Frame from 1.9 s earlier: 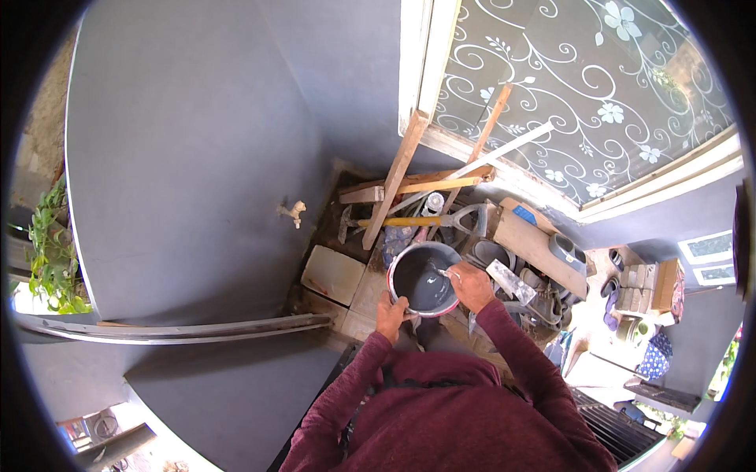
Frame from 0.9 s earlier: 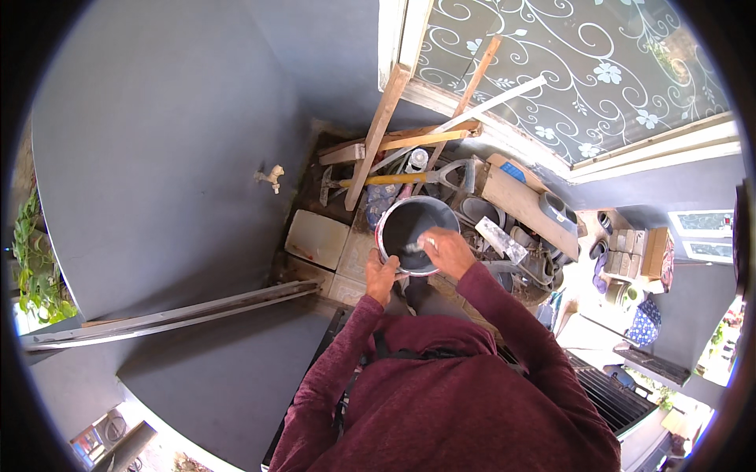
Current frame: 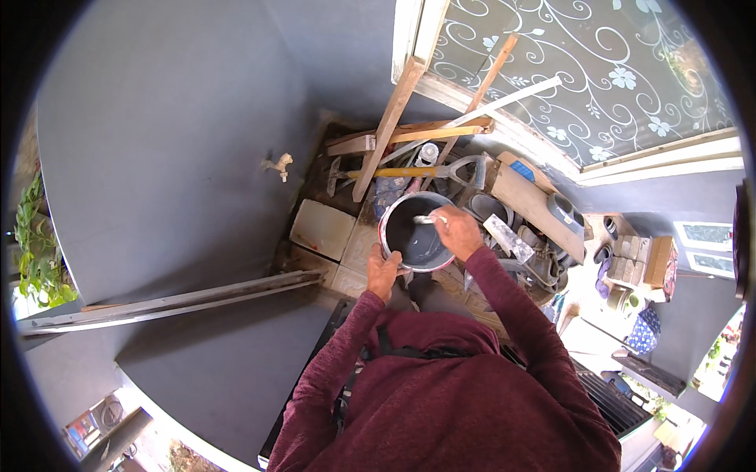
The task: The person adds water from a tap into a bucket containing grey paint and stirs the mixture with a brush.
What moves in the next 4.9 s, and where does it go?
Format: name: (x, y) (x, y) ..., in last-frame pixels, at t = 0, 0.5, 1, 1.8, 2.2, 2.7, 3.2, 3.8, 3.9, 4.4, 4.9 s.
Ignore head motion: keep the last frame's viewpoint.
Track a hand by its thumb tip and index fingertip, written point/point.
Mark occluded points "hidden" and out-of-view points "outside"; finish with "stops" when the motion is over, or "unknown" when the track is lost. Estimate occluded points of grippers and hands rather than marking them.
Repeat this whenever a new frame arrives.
paint-stained brush: (426, 219) (440, 227) (427, 242) (419, 238) (420, 234) (423, 211) (434, 230) (419, 215) (435, 219) (418, 240) (417, 242)
right hand: (437, 220)/(437, 216) (442, 230)/(443, 227) (431, 237)/(432, 234) (428, 235)/(427, 232) (426, 232)/(427, 231) (432, 210)/(433, 210) (435, 232)/(434, 230) (430, 214)/(430, 214) (435, 221)/(434, 221) (422, 235)/(423, 234) (427, 238)/(426, 237)

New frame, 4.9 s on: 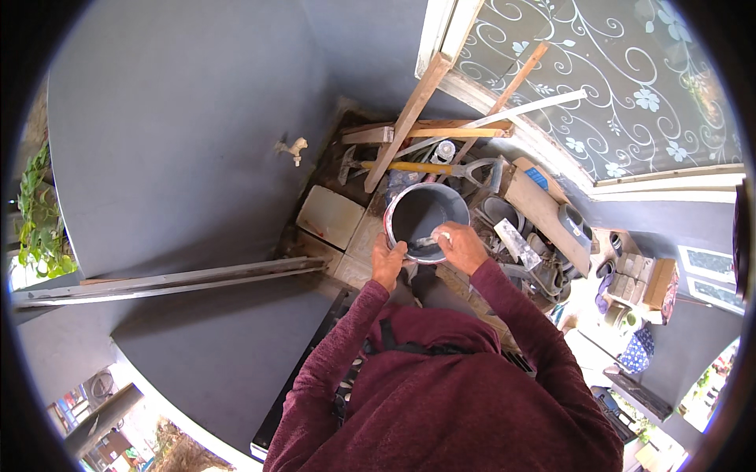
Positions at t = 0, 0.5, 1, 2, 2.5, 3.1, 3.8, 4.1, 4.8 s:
white and red paint bucket: (428, 222) (427, 226) (422, 227) (423, 227) (420, 226) (419, 229) (424, 242) (436, 244) (497, 257)
paint-stained brush: (431, 240) (418, 232) (434, 211) (482, 231) (489, 236) (463, 244) (432, 249) (460, 257) (525, 271)
left hand: (405, 243)/(401, 238) (403, 245)/(399, 239) (399, 247)/(395, 241) (402, 246)/(397, 238) (400, 245)/(395, 241) (395, 249)/(392, 242) (395, 261)/(392, 255) (407, 263)/(402, 256) (471, 273)/(468, 268)
right hand: (441, 237)/(440, 235) (426, 240)/(426, 238) (441, 219)/(441, 214) (529, 237)/(521, 232) (536, 250)/(530, 244) (493, 248)/(489, 242) (438, 254)/(439, 251) (462, 261)/(466, 261) (527, 275)/(529, 272)

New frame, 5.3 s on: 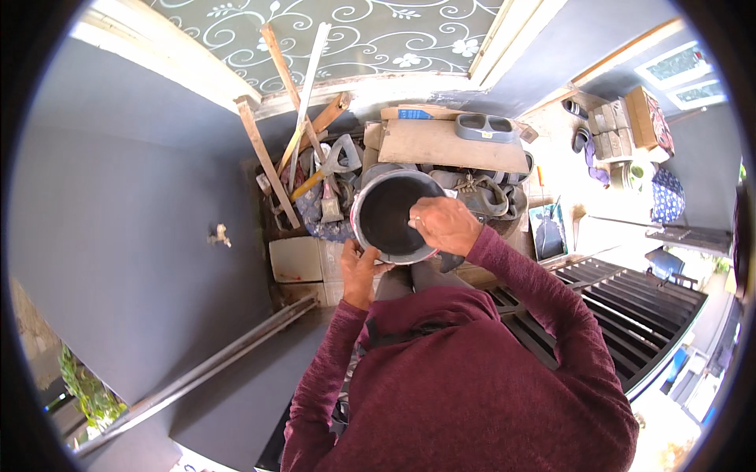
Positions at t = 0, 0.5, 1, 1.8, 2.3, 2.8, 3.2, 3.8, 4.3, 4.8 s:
white and red paint bucket: (399, 216) (423, 213) (470, 206) (500, 199) (498, 204) (535, 194) (559, 194) (545, 209) (544, 223) (546, 239)
paint-stained brush: (413, 221) (433, 221) (486, 204) (513, 193) (522, 196) (558, 202) (572, 200) (558, 197) (567, 230) (556, 249)
left hand: (375, 248)/(370, 244) (394, 236)/(392, 227) (446, 231)/(442, 224) (480, 223)/(473, 217) (476, 228)/(469, 222) (521, 218)/(515, 215) (550, 222)/(542, 217) (548, 238)/(538, 237) (559, 248)/(549, 248) (564, 255)/(558, 258)
right hand: (417, 224)/(418, 220) (437, 219)/(440, 219) (494, 201)/(494, 200) (522, 189)/(523, 191) (526, 200)/(525, 199) (560, 197)/(561, 196) (577, 193)/(574, 192) (563, 190)/(560, 189) (566, 223)/(564, 224) (557, 242)/(556, 241)

